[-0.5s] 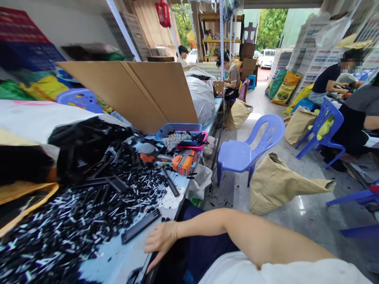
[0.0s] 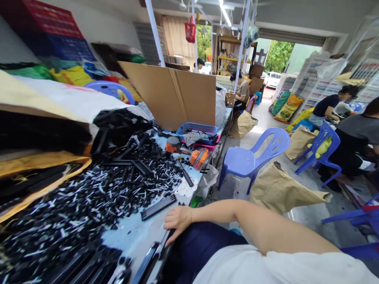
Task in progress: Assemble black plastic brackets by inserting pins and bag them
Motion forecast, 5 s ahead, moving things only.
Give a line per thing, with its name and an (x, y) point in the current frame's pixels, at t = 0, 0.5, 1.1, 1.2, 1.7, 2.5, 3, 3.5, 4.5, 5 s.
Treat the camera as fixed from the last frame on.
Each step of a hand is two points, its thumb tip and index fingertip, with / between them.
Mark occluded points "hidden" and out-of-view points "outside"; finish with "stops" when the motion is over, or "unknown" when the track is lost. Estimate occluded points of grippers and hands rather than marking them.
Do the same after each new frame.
orange cordless drill: (185, 151) (185, 151) (185, 151) (185, 151) (185, 151) (185, 151) (179, 146) (167, 145) outside outside
black folding plastic bracket: (151, 259) (152, 265) (157, 234) (159, 242) (143, 260) (149, 269) outside hidden hidden hidden
right hand: (163, 252)/(173, 227) (167, 247)/(175, 223) (163, 234)/(170, 217) (165, 235)/(172, 218) (146, 255)/(162, 230) (131, 248)/(125, 235) (165, 147)/(168, 148) (152, 152)/(152, 151) outside unknown

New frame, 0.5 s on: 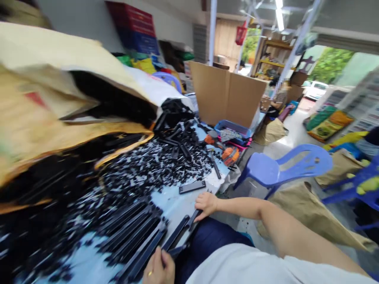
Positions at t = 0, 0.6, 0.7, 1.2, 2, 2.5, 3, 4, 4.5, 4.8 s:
orange cordless drill: (221, 148) (221, 148) (221, 148) (221, 148) (221, 148) (216, 142) (211, 139) (75, 191) (80, 206) (84, 216)
black folding plastic bracket: (179, 235) (188, 212) (190, 219) (177, 228) (184, 238) (147, 255) hidden hidden hidden hidden
left hand: (165, 256)/(158, 247) (183, 221)/(177, 217) (185, 220)/(178, 229) (165, 227)/(160, 244) (191, 241)/(177, 227) (164, 223)/(140, 221) (151, 199)/(130, 201) (154, 198)/(130, 200) (151, 199)/(130, 199) (163, 210)/(139, 211)
right hand: (192, 226)/(199, 208) (192, 213)/(198, 201) (196, 215)/(201, 202) (181, 225)/(192, 210) (174, 215)/(172, 203) (205, 140)/(208, 141) (198, 142)/(200, 141) (85, 217)/(82, 209) unknown

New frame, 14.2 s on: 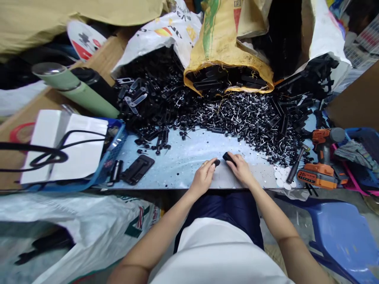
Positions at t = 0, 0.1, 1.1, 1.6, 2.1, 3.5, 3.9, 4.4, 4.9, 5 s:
black plastic bracket channel: (231, 162) (232, 167) (218, 164) (223, 175) (220, 172) (220, 177) (213, 175) (210, 172) (215, 169) (223, 168)
short black plastic link: (216, 163) (219, 163) (211, 161) (212, 187) (213, 185) hidden hidden hidden hidden (217, 179)
long black plastic arm: hidden hidden hidden hidden hidden (253, 180) (240, 184) (234, 179) (238, 173) (240, 173)
left hand: (215, 165)/(220, 159) (217, 165)/(221, 158) (211, 164)/(211, 155) (212, 174)/(224, 172) (212, 172)/(220, 168) (221, 179)/(223, 175) (226, 176)/(228, 172) (232, 185)/(228, 170) (235, 178)/(233, 166) (232, 159)/(232, 150)
right hand: (225, 162)/(224, 153) (226, 160)/(222, 153) (216, 165)/(214, 152) (300, 122)/(298, 123) (304, 116)/(306, 116) (242, 188)/(247, 184) (240, 188)/(242, 184) (235, 182)/(237, 178) (239, 176)/(241, 172) (240, 175)/(241, 171)

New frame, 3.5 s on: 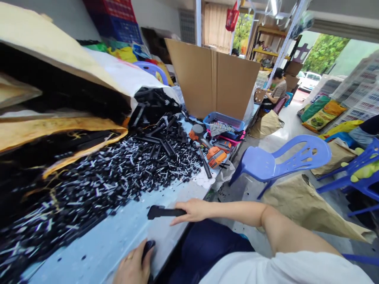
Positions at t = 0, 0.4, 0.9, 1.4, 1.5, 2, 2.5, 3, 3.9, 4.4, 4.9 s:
black plastic bracket channel: (148, 248) (134, 263) (126, 267) (132, 253) (141, 238) (139, 238) (136, 241) (142, 234) (159, 229) (142, 234) (86, 230)
long black plastic arm: (167, 212) (166, 228) (156, 233) (157, 221) (160, 219) (161, 213) (161, 213) (157, 219) (170, 219) hidden hidden
left hand: (148, 250)/(150, 242) (148, 241)/(150, 233) (164, 238)/(146, 233) (161, 228)/(148, 223) (137, 221)/(128, 213) (52, 203)/(67, 196) outside/(89, 273) (101, 281)/(109, 266) (140, 235)/(142, 243) (125, 264)/(114, 233) outside
right hand: (168, 229)/(173, 217) (173, 229)/(175, 220) (162, 232)/(165, 223) (162, 221)/(165, 214) (164, 218)/(165, 212) (113, 185)/(112, 183) (92, 187)/(93, 186) (141, 222)/(143, 221) (164, 224)/(174, 210) (115, 222)/(108, 216) (139, 132)/(138, 137)

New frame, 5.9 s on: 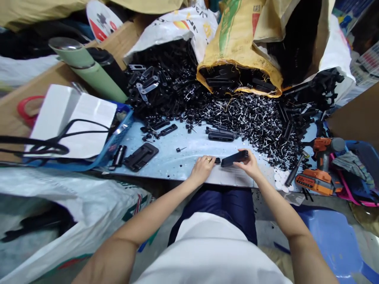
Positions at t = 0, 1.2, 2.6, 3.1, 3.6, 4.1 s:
black plastic bracket channel: (235, 159) (228, 161) (221, 173) (235, 170) (222, 171) (218, 171)
short black plastic link: (216, 161) (220, 154) (212, 184) hidden hidden hidden
long black plastic arm: hidden hidden (320, 129) (250, 168) (242, 183) (242, 178)
left hand: (213, 163)/(215, 159) (220, 156)/(224, 148) (213, 176)/(204, 169) (233, 164)/(231, 163) (238, 174)/(238, 164) (236, 183)/(231, 172)
right hand: (235, 164)/(236, 153) (225, 161)/(222, 148) (305, 127)/(302, 127) (238, 179)/(235, 174) (241, 186)/(243, 182) (238, 180)/(241, 177)

